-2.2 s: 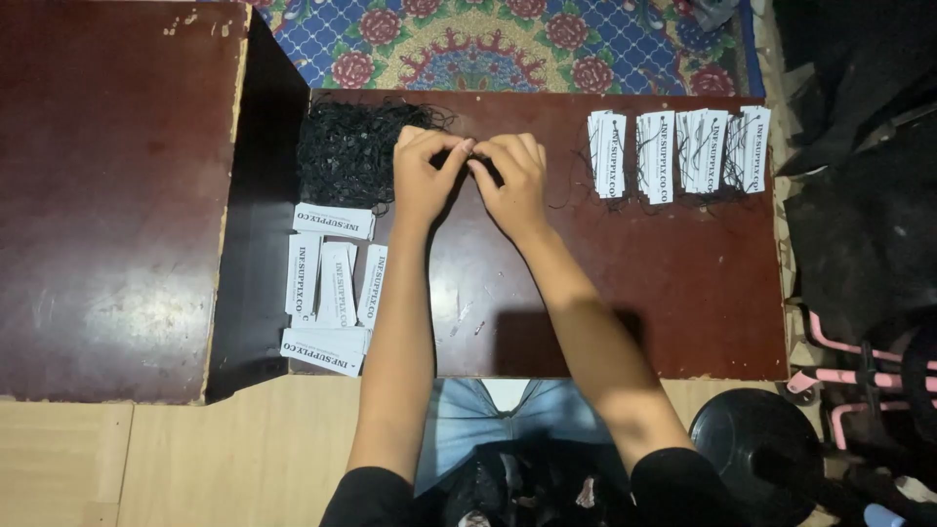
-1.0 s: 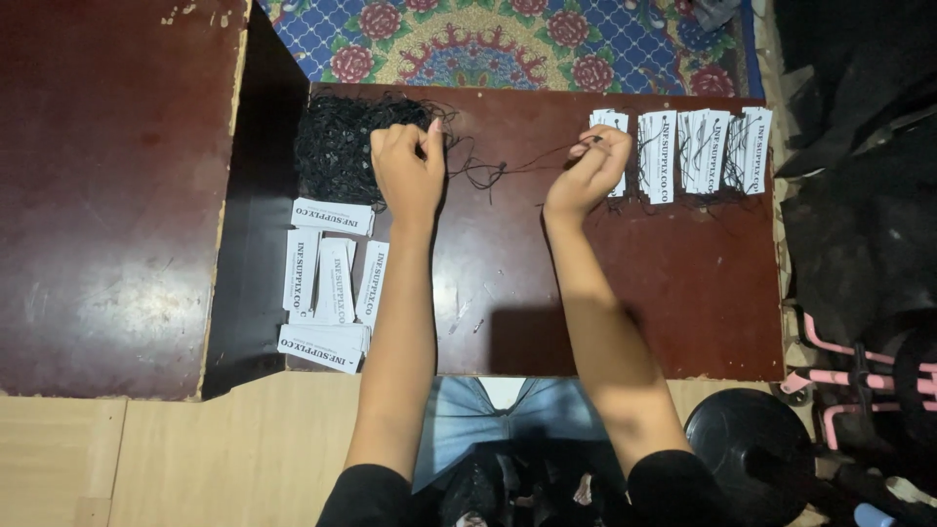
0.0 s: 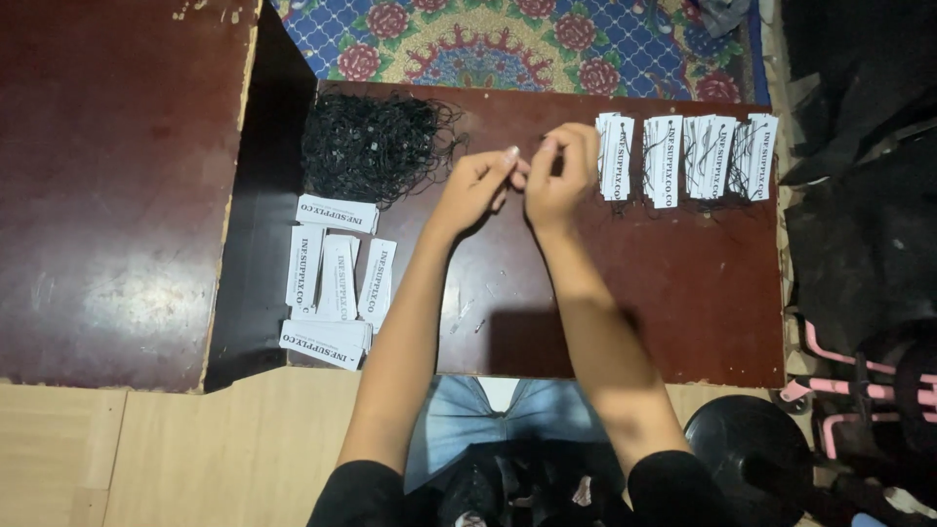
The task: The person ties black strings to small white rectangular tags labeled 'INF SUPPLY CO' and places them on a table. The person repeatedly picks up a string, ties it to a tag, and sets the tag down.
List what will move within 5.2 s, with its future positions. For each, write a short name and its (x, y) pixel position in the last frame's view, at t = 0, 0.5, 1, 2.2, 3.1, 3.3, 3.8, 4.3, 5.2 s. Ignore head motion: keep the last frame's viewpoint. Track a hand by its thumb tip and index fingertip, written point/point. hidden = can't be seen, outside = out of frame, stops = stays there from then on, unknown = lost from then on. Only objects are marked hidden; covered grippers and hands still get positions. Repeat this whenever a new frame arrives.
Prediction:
white INF SUPPLY CO tag: (338, 214) (338, 214) (338, 214) (335, 215) (503, 172) (515, 168) (507, 176) (516, 178) (501, 181)
black string: (524, 158) (478, 164) (465, 169) (499, 168) (494, 147) (495, 152) (497, 154) (497, 165) (502, 150)
left hand: (513, 155)/(525, 172) (465, 131)/(476, 126) (457, 127)/(467, 120) (500, 139)/(503, 137) (495, 140)/(495, 136) (491, 140)/(493, 139) (499, 148)/(497, 147) (493, 145)/(493, 141) (500, 157)/(505, 148)
right hand: (549, 143)/(550, 141) (475, 190)/(482, 186) (444, 244)/(447, 237) (372, 225)/(362, 227) (525, 143)/(527, 135) (532, 146)/(541, 128) (515, 154)/(521, 136) (525, 152)/(531, 134) (513, 152)/(518, 138)

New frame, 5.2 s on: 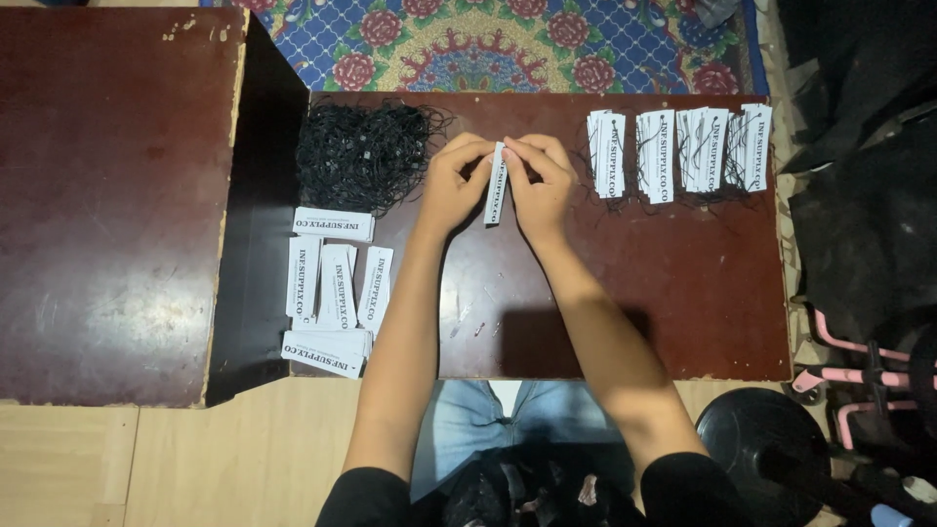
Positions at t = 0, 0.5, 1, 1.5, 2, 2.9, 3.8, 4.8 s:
white INF SUPPLY CO tag: (495, 183) (483, 149) (456, 148) (470, 144) (490, 156) (667, 170) (656, 146) (655, 158)
black string: (495, 152) (492, 171) (483, 169) (474, 159) (489, 153) (666, 165) (659, 146) (653, 160)
left hand: (493, 160)/(498, 150) (466, 134)/(467, 129) (445, 125)/(447, 121) (450, 126)/(445, 117) (476, 140)/(472, 132) (459, 130)/(468, 120) (455, 127)/(466, 130) (385, 120)/(408, 128)
right hand: (506, 154)/(510, 140) (511, 174)/(511, 175) (510, 187)/(512, 183) (482, 189)/(480, 186) (485, 178)/(504, 160) (644, 173)/(669, 162) (643, 154)/(669, 143) (517, 177)/(520, 162)

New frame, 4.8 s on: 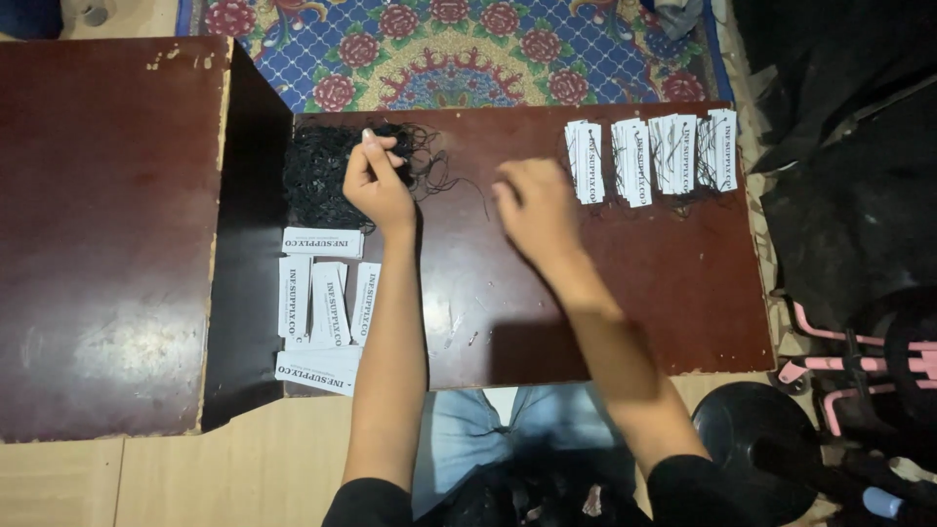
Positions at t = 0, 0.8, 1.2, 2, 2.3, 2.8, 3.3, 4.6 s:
black string: (427, 164) (465, 167) (476, 173) (501, 162) (504, 165) (496, 165) (501, 163) (481, 163)
left hand: (370, 137)/(393, 144) (438, 144)/(445, 143) (435, 142)/(435, 138) (447, 154)/(438, 152) (418, 149)/(412, 140) (486, 186)/(492, 169) (495, 174)/(495, 169) (472, 159)/(472, 147)
right hand: (502, 186)/(504, 172) (486, 164)/(486, 160) (519, 156)/(513, 151) (557, 149)/(550, 141) (539, 151)/(532, 147) (518, 150)/(520, 126) (523, 149)/(528, 128) (493, 165)/(488, 156)

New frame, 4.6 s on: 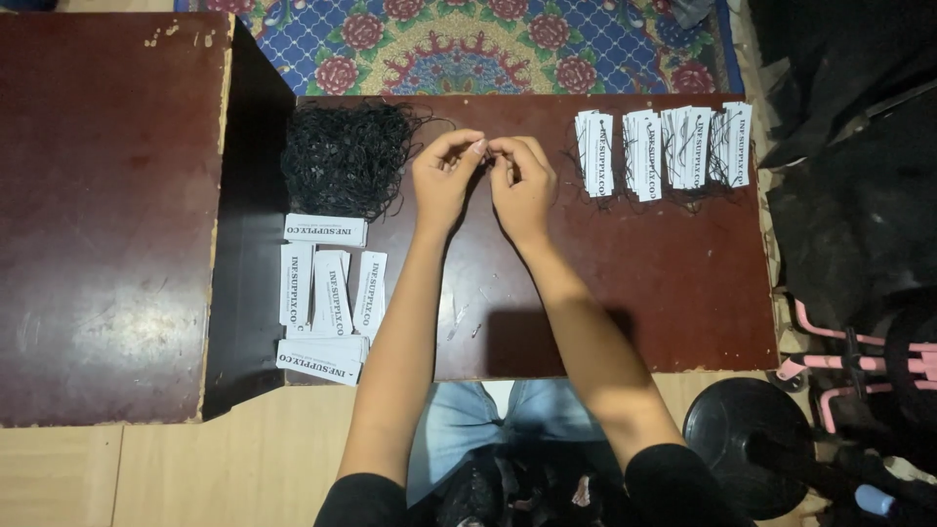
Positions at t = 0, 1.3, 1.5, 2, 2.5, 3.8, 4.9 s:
white INF SUPPLY CO tag: (370, 293) (370, 293) (368, 293) (391, 246) (505, 178) (498, 168) (493, 181)
black string: (488, 152) (510, 151) (515, 150) (516, 151) (490, 149) (480, 152) (497, 151)
left hand: (479, 148)/(479, 136) (489, 155)/(494, 143) (490, 153)/(493, 142) (497, 156)/(497, 143) (487, 153)/(487, 143) (484, 156)/(480, 150) (490, 158)/(493, 150)
right hand: (501, 155)/(496, 145) (370, 273)/(370, 248) (377, 281)/(374, 246) (394, 228)/(382, 209) (507, 162)/(519, 133) (496, 163)/(497, 137) (506, 152)/(510, 141)

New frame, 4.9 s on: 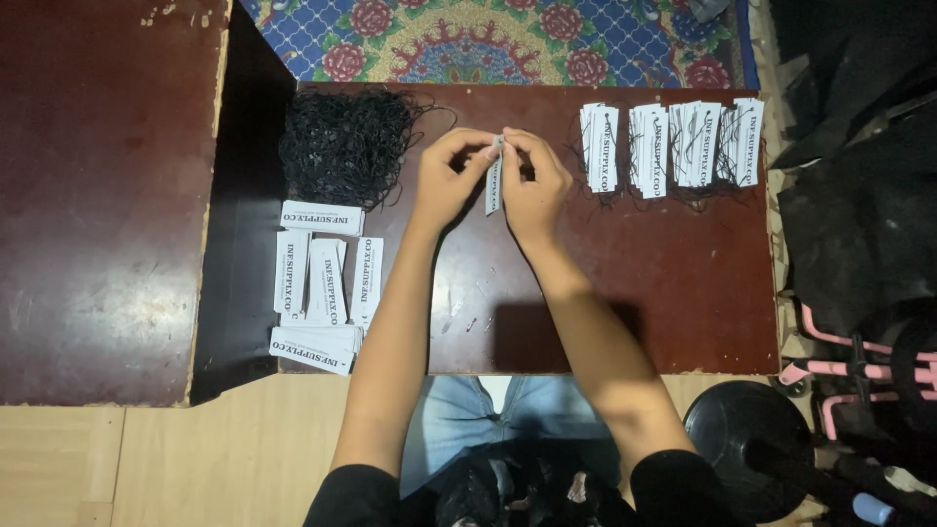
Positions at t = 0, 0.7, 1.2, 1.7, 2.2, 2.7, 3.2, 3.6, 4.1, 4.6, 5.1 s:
white INF SUPPLY CO tag: (493, 176) (429, 123) (424, 121) (473, 143) (512, 140) (703, 131) (703, 141) stops
black string: (498, 145) (459, 169) (469, 161) (472, 144) (509, 149) (700, 137) (704, 145) (703, 148) hidden hidden hidden
black string: hidden hidden hidden hidden hidden hidden hidden (437, 122) (439, 121) (478, 151) (487, 150)
left hand: (492, 152)/(495, 143) (398, 116)/(398, 109) (393, 115)/(392, 105) (456, 128)/(452, 121) (454, 129)/(459, 125) (463, 128)/(464, 131) (462, 130)/(463, 133) (393, 117)/(411, 123) (445, 144)/(431, 144) (479, 152)/(472, 150) (484, 146)/(481, 149)
right hand: (508, 145)/(512, 134) (473, 186)/(477, 188) (494, 179)/(498, 175) (467, 177)/(485, 152) (498, 156)/(514, 145) (684, 135)/(696, 137) (643, 145)/(653, 141) (612, 131)/(626, 121) (484, 173)/(483, 164) (486, 171)/(487, 143) (491, 158)/(495, 155)

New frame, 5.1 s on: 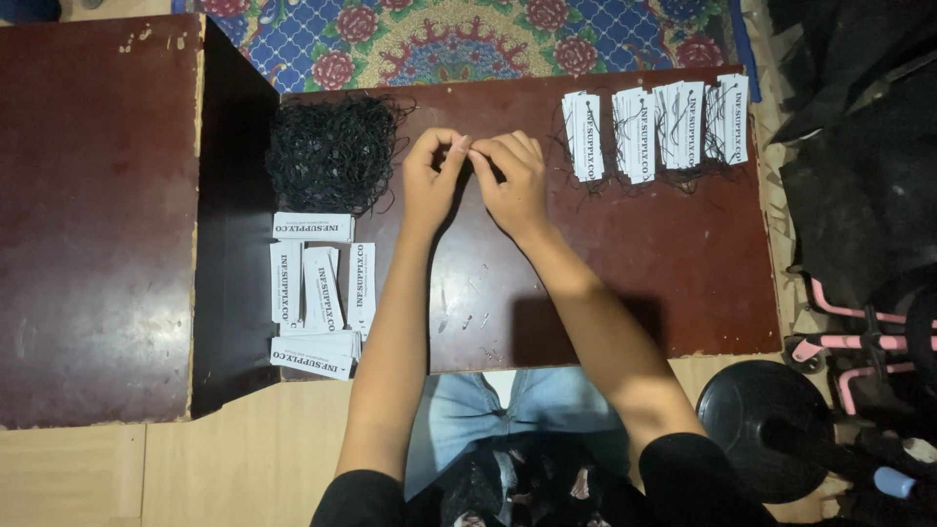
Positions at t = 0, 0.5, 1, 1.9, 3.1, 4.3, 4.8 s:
white INF SUPPLY CO tag: (362, 284) (362, 284) (362, 284) (362, 284) (362, 284) (359, 293) (400, 216)
left hand: (466, 143)/(463, 146) (472, 157)/(471, 147) (467, 151)/(468, 138) (462, 150)/(457, 131) (461, 139)/(466, 134) (475, 141)/(477, 131) (471, 147)/(468, 124)
right hand: (473, 154)/(476, 150) (481, 152)/(483, 147) (476, 155)/(476, 149) (475, 154)/(477, 143) (479, 150)/(486, 147) (357, 259)/(346, 233) (388, 191)/(386, 172)

